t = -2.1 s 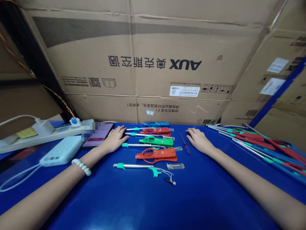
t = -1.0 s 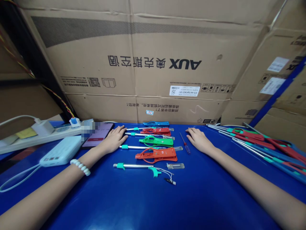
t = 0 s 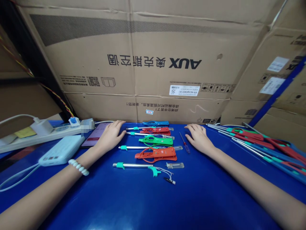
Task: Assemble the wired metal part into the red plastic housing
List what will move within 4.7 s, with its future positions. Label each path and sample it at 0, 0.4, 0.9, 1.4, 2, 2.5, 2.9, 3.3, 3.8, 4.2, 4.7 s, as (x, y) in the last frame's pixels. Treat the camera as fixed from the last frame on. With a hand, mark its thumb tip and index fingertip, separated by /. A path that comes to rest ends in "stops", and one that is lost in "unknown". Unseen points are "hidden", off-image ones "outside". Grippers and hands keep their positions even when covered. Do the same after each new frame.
red plastic housing cover half: (157, 153) (161, 152) (160, 148) (160, 148) (159, 157) (164, 158) (168, 158) (171, 158) (162, 159) stops
red plastic housing base half: (158, 159) (158, 159) (162, 157) (163, 164) (168, 171) (163, 171) (165, 171) stops
wired metal tube with teal collar: (136, 165) (136, 165) (136, 165) (134, 169) (134, 173) (137, 175) stops
small clear plastic tank: (175, 165) (175, 165) (175, 165) (179, 175) (181, 182) (179, 183) (180, 183) (181, 181) (176, 162) (175, 154) (172, 155)
teal plastic trigger: (154, 171) (154, 171) (155, 175) (155, 181) (154, 191) (153, 187) stops
left hand: (126, 131)/(127, 124) (151, 157)/(159, 155) (160, 183)/(172, 168) (165, 193)/(176, 176) (164, 181)/(172, 176) (157, 159)/(162, 161) (162, 156)/(162, 159) (164, 153)/(164, 157) (163, 152)/(159, 150) (163, 151)/(161, 151) (166, 154)/(162, 156)
right hand: (187, 134)/(184, 129) (169, 157)/(166, 146) (171, 151)/(168, 146) (171, 152)/(169, 146) (171, 156)/(169, 153) (182, 192)/(185, 183) (183, 186)/(185, 182) (184, 184)/(184, 182) (177, 166)/(177, 164) (173, 157)/(172, 157) (173, 158)/(169, 157)

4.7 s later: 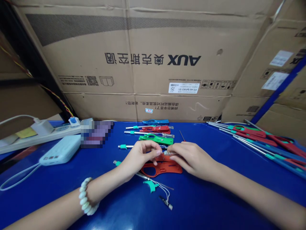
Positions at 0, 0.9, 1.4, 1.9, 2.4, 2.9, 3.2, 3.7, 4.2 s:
small clear plastic tank: (171, 153) (171, 157) (172, 158) (176, 150) (178, 146) (176, 156) (175, 159) (176, 157) (174, 160)
left hand: (165, 152)/(161, 154) (165, 154)/(163, 159) (164, 154)/(162, 159) (165, 154)/(166, 154) (171, 178)/(171, 186) (166, 156)/(165, 161) (167, 159)/(167, 164) (167, 159)/(166, 163) (168, 161)/(166, 167)
right hand: (172, 156)/(168, 155) (172, 159)/(167, 162) (169, 160)/(168, 165) (173, 152)/(171, 155) (175, 148)/(174, 151) (174, 159)/(179, 164) (173, 163)/(180, 166) (173, 161)/(178, 164) (173, 163)/(180, 166)

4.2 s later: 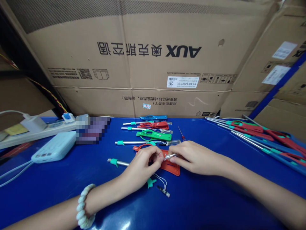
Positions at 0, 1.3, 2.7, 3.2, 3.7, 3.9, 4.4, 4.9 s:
red plastic housing base half: (164, 165) (164, 165) (164, 165) (162, 166) (161, 161) (160, 162) (155, 163) (156, 161)
left hand: (165, 157)/(163, 163) (163, 155)/(163, 164) (163, 157)/(165, 166) (162, 154)/(162, 163) (156, 158)/(159, 162) (154, 153)/(159, 158) (145, 162)/(149, 167) (145, 185)/(149, 179)
right hand: (170, 159)/(178, 162) (169, 158)/(175, 162) (169, 160)/(173, 163) (168, 161)/(174, 166) (168, 156)/(175, 161) (168, 157)/(174, 161) (165, 165)/(163, 159) (165, 161)/(164, 158)

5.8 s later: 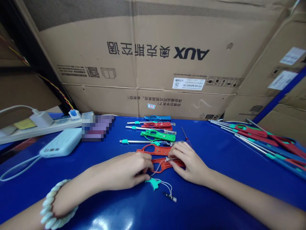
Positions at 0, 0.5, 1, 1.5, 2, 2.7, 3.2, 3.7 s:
wired metal tube with teal collar: (138, 172) (136, 174) (135, 167) (133, 161) stops
left hand: (148, 178)/(154, 177) (144, 176)/(148, 178) (141, 169)/(146, 172) (138, 160)/(145, 167) (136, 159)/(143, 164) (139, 157)/(144, 163) (142, 159)/(148, 163) (140, 158)/(146, 164)

